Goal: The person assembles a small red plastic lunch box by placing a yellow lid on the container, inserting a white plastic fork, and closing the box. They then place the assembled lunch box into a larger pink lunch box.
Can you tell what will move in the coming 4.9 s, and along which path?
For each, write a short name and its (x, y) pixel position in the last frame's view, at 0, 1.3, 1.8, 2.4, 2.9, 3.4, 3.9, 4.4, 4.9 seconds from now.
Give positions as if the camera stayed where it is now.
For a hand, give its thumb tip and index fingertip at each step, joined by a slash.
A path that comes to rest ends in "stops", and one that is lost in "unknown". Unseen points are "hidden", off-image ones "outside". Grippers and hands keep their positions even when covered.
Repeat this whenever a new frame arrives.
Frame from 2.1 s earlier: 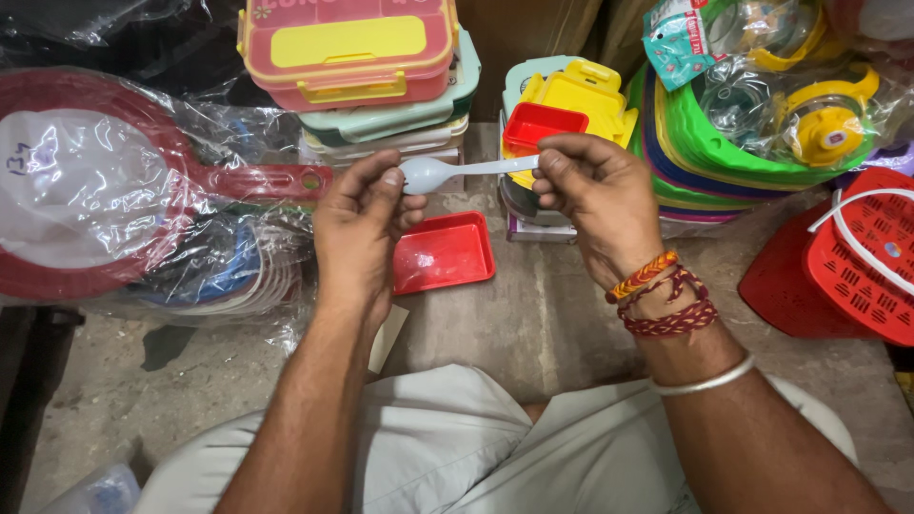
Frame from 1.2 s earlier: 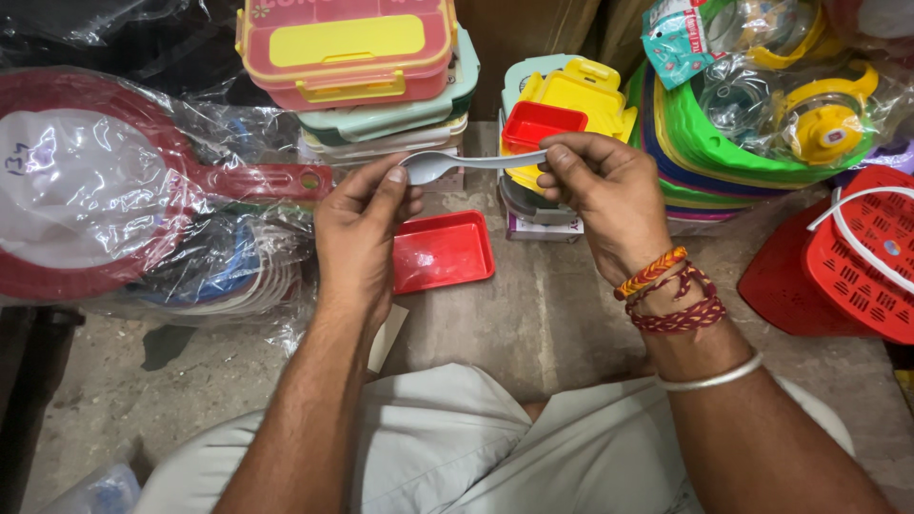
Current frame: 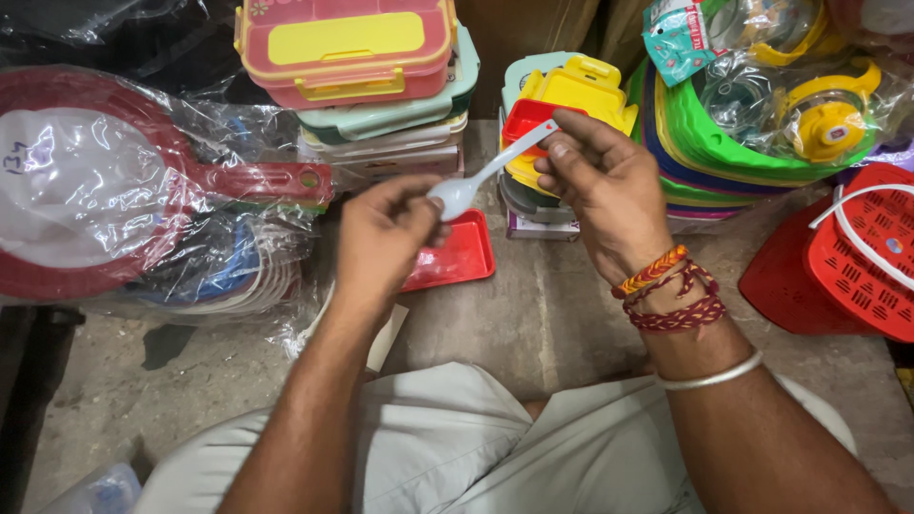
white plastic spork: (486, 173) (463, 185) (475, 190) (468, 195) (475, 192) (475, 202) (465, 209) (495, 179) (483, 187)
left hand: (437, 198)/(444, 180) (454, 201)/(463, 197) (458, 204)/(467, 202) (455, 204)/(463, 203) (463, 209)/(467, 205) (467, 212)/(471, 206) (456, 203)/(460, 197) (481, 224)/(485, 215) (444, 202)/(450, 211)
right hand: (557, 146)/(554, 116) (482, 209)/(469, 198) (480, 214)/(471, 193) (487, 213)/(472, 192) (485, 202)/(481, 198) (485, 202)/(486, 190) (485, 210)/(472, 190) (500, 189)/(492, 188) (537, 157)/(534, 161)

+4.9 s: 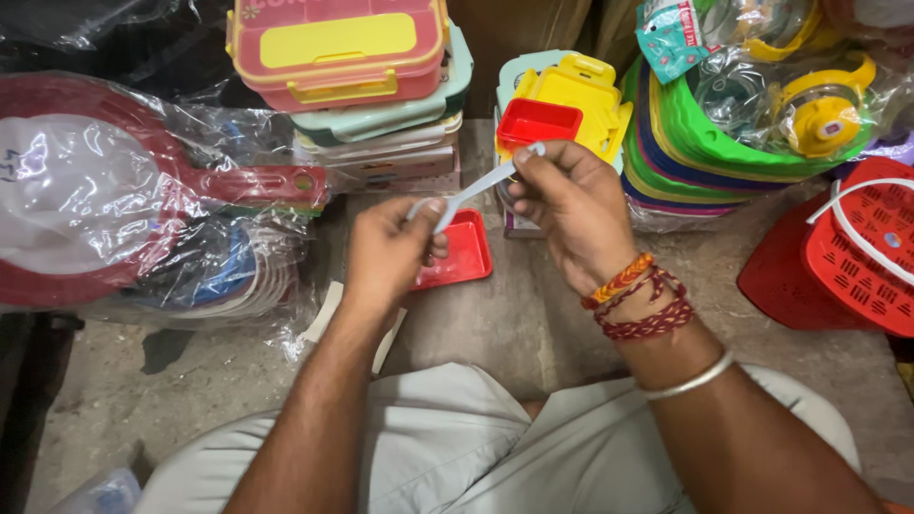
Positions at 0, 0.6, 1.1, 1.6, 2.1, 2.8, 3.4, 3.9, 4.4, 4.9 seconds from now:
white plastic spork: (474, 188) (450, 217) (578, 128) (581, 138) stops
large red rectangular container: (454, 251) (454, 251) (454, 251) (431, 248) (428, 238) hidden hidden hidden hidden (441, 166)
left hand: (437, 204)/(444, 212) (419, 197)/(432, 215) (406, 206)/(398, 202) (388, 262)/(366, 251) (376, 234)/(361, 232) (381, 193)/(400, 166) (356, 173)/(406, 162) (357, 184)/(418, 171) (396, 197)/(410, 172) (405, 211)/(407, 173)
right hand: (528, 158)/(525, 162) (477, 232)/(461, 209) (568, 152)/(583, 131) (569, 167)/(585, 139) (568, 155)/(586, 137) (427, 266)/(431, 242) (442, 282)/(425, 264) (442, 269)/(431, 246) (448, 252)/(428, 225) (435, 273)/(418, 240)

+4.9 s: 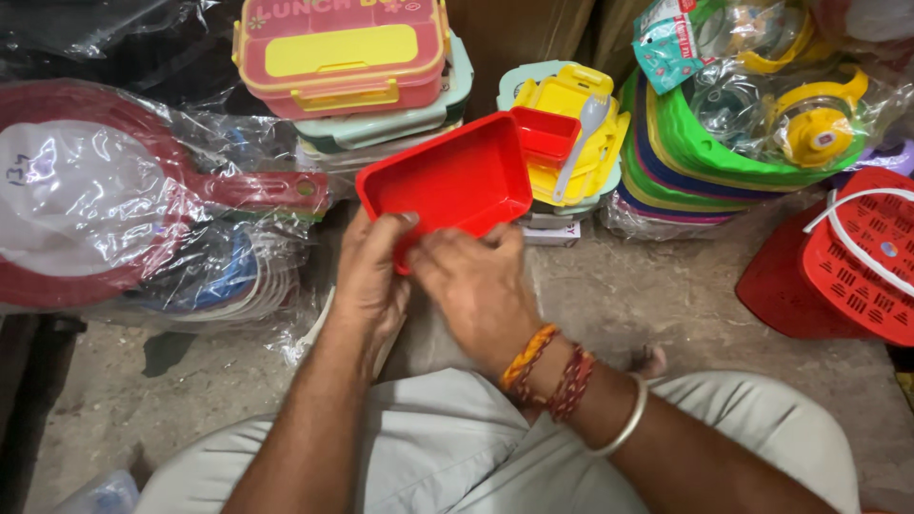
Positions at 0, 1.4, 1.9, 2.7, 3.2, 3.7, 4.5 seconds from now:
large red rectangular container: (446, 186) (431, 181) (428, 178) (422, 157) (408, 155) (414, 164) (442, 169)
left hand: (407, 219)/(410, 182) (393, 225)/(385, 155) (392, 219)/(380, 160) (366, 190)/(373, 145) (412, 202)/(401, 168) (409, 208)/(410, 176) (393, 205)/(401, 175)
right hand: (436, 280)/(419, 248) (496, 236)/(478, 186) (499, 212)/(505, 202) (489, 236)/(472, 210) (489, 242)/(466, 213) (492, 250)/(467, 222) (506, 215)/(494, 177)

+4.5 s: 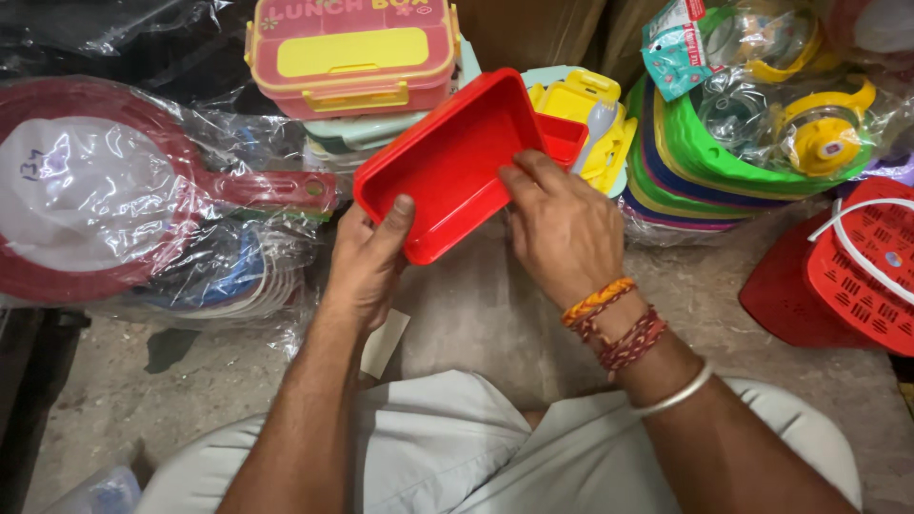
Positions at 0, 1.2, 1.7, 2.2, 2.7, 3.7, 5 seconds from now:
large red rectangular container: (450, 166) (415, 153) (429, 141) (453, 156) (452, 172) (435, 139) (431, 204)
left hand: (401, 201)/(408, 172) (419, 203)/(414, 179) (403, 192)/(393, 164) (404, 181)/(381, 148) (408, 193)/(398, 166) (401, 189)/(386, 153) (434, 231)/(442, 197)
right hand: (513, 213)/(502, 175) (498, 236)/(482, 208) (491, 249)/(465, 221) (482, 252)/(458, 226) (473, 263)/(445, 235) (473, 236)/(465, 215) (418, 314)/(423, 200)

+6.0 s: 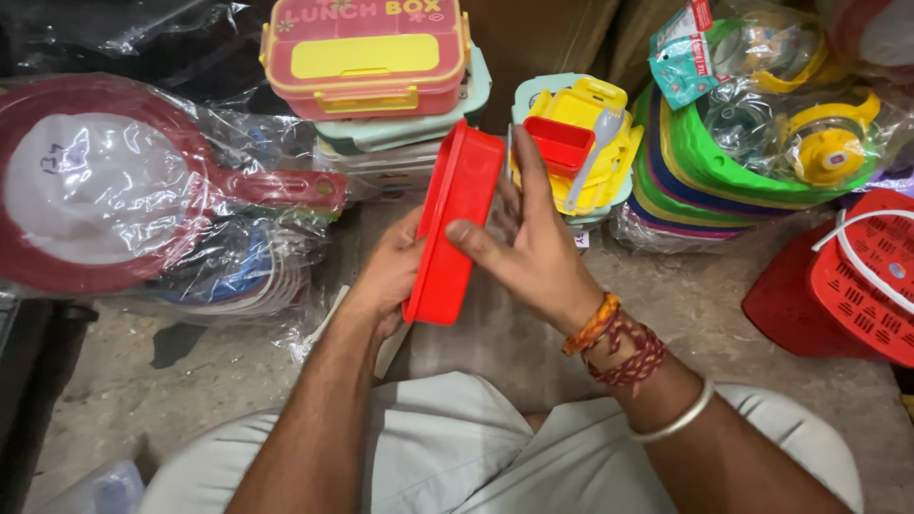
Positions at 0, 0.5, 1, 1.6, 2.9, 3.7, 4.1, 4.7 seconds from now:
large red rectangular container: (456, 221) (476, 198) (439, 205) (467, 201) (455, 194) (455, 233) (458, 255) (469, 268)
small red rectangular container: (560, 146) (560, 146) (560, 146) (560, 146) (560, 146) (560, 146) (560, 146) (553, 128)
left hand: (450, 232)/(460, 216) (373, 156)/(423, 184) (352, 161)/(404, 176) (373, 177)/(396, 190) (365, 195)/(406, 181) (447, 237)/(437, 240) (428, 289)/(434, 288) (466, 239)/(456, 231)
right hand: (460, 228)/(519, 126) (442, 274)/(498, 134) (415, 300)/(397, 212) (430, 280)/(396, 204) (464, 266)/(435, 201) (468, 253)/(462, 228) (512, 212)/(511, 194) (545, 167)/(550, 158)

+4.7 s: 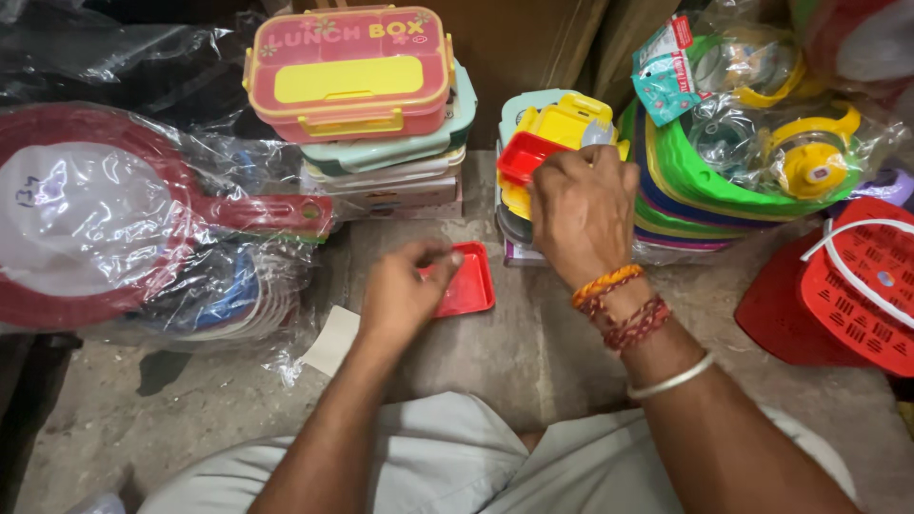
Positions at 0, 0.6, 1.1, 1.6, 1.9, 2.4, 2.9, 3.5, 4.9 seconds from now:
small red rectangular container: (528, 158) (434, 250) (438, 253) (437, 253) (437, 252) (441, 251) (425, 270) (420, 250) (424, 225)
small yellow clip lid: (520, 197) (520, 197) (528, 161) (523, 163) (520, 184) (455, 167) (404, 240) (447, 250) (460, 232)
left hand: (455, 258)/(446, 250) (390, 222)/(432, 225) (401, 224)/(435, 227) (402, 224)/(436, 226) (401, 223)/(436, 226) (375, 211)/(440, 217) (362, 202)/(414, 199) (403, 220)/(452, 218) (430, 227)/(442, 200)
right hand: (530, 187)/(534, 178) (494, 205)/(501, 190) (535, 191)/(542, 187) (535, 188)/(544, 184) (548, 163)/(554, 155) (521, 176)/(516, 158) (487, 247)/(457, 236) (439, 291)/(462, 220) (449, 273)/(460, 194)

